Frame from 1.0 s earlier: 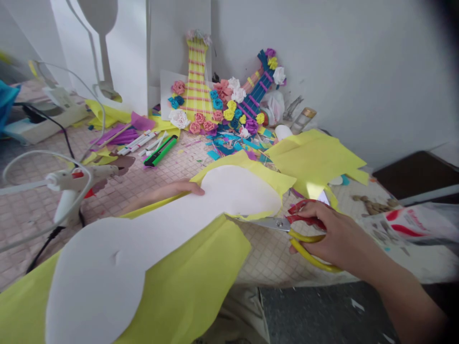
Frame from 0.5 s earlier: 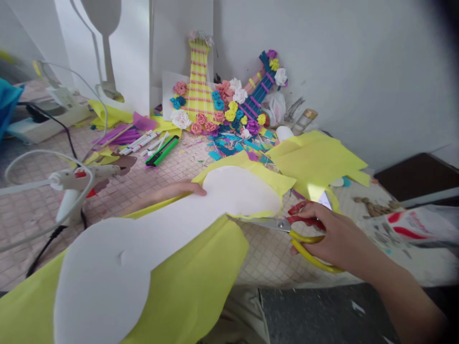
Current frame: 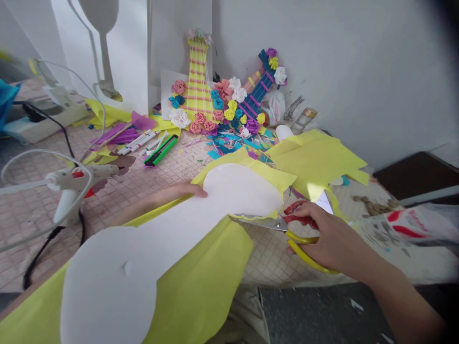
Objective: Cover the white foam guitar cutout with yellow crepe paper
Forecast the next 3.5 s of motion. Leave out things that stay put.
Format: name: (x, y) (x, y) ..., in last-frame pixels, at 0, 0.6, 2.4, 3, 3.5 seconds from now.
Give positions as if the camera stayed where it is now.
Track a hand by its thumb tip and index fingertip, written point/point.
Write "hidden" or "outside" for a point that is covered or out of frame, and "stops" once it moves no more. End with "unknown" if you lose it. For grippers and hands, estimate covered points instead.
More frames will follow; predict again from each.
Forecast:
white foam guitar cutout with yellow crepe paper: (186, 224) (187, 223) hidden hidden (184, 193)
scissors with red and yellow handles: (285, 226) (284, 225) (254, 181) (268, 145) hidden
right hand: (289, 241)/(293, 219) (289, 237)/(294, 218) (253, 190)/(261, 182) (262, 150)/(268, 147) unknown

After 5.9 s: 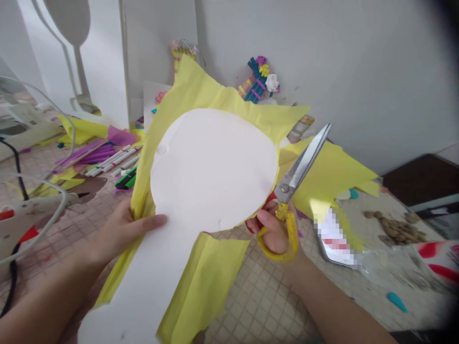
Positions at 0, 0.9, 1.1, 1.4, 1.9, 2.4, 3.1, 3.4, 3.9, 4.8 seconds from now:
white foam guitar cutout with yellow crepe paper: (169, 251) (170, 253) (168, 252) (158, 241) (170, 197) (177, 172) (179, 175) (190, 166) (196, 165) (139, 157)
scissors with red and yellow handles: (283, 199) (270, 197) (268, 192) (269, 184) (287, 181) (245, 221) (218, 266) stops
left hand: (177, 221)/(165, 202) (182, 215)/(181, 201) (184, 213)/(183, 205) (177, 211)/(180, 218) unknown
right hand: (258, 212)/(265, 196) (250, 209)/(260, 203) (250, 204)/(259, 203) (257, 193)/(263, 193) (274, 186)/(279, 188) (249, 234)/(254, 219) (212, 219)/(211, 213) (220, 203)/(217, 204) (220, 199)/(216, 196) (214, 208)/(208, 203)

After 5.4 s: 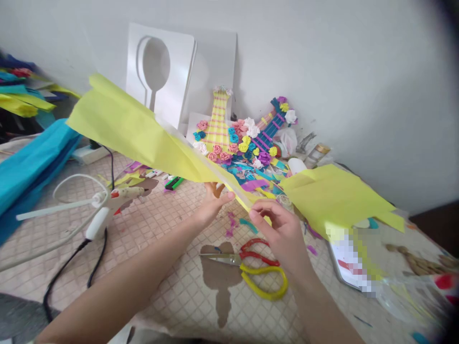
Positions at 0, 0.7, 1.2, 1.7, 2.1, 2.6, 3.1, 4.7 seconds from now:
white foam guitar cutout with yellow crepe paper: (208, 164) (210, 164) (210, 165) (215, 164) (220, 162) (230, 153) (229, 153) (233, 156)
left hand: (234, 194)/(218, 167) (234, 194)/(223, 168) (236, 196)/(241, 182) (220, 179)/(226, 174) (227, 186)/(236, 183) (238, 199)/(237, 206) (237, 200)/(236, 206) unknown
right hand: (253, 211)/(251, 211) (255, 218)/(253, 217) (254, 222)/(251, 225) (231, 255)/(226, 249) (267, 218)/(274, 201) (275, 217)/(289, 198) (277, 217)/(288, 198) (268, 214)/(274, 200)

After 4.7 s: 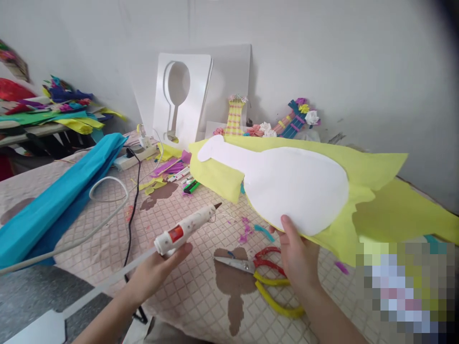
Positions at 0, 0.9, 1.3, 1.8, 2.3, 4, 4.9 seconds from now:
white foam guitar cutout with yellow crepe paper: (245, 161) (235, 162) (232, 162) (230, 163) (229, 163) (277, 156) (234, 168)
white hot glue gun: hidden (204, 242) (204, 245) (202, 249) (201, 252) (142, 219) (142, 219)
right hand: (284, 220)/(291, 206) (283, 220)/(295, 203) (283, 221)/(293, 204) (282, 222)/(292, 206) (281, 222)/(291, 206) (335, 207)/(332, 199) (300, 202)/(292, 207)

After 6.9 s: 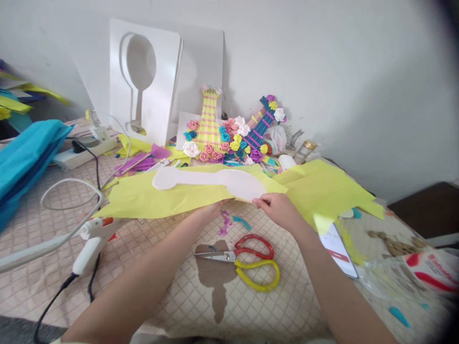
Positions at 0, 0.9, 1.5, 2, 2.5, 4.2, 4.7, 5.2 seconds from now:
right hand: (255, 200)/(260, 212) (257, 204)/(259, 215) (259, 207)/(261, 219) (246, 208)/(247, 202) (245, 207)/(247, 206) (246, 208)/(244, 204) (247, 207)/(245, 209) (249, 207)/(246, 209)

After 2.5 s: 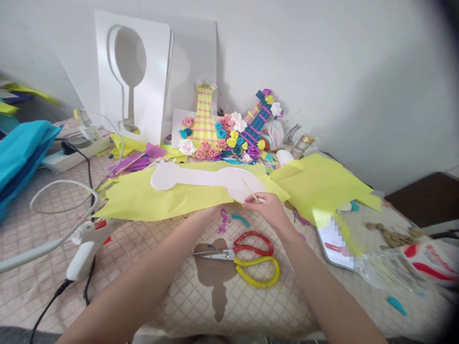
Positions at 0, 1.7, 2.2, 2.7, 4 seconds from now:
thin wooden stick: (252, 192) (248, 196) stops

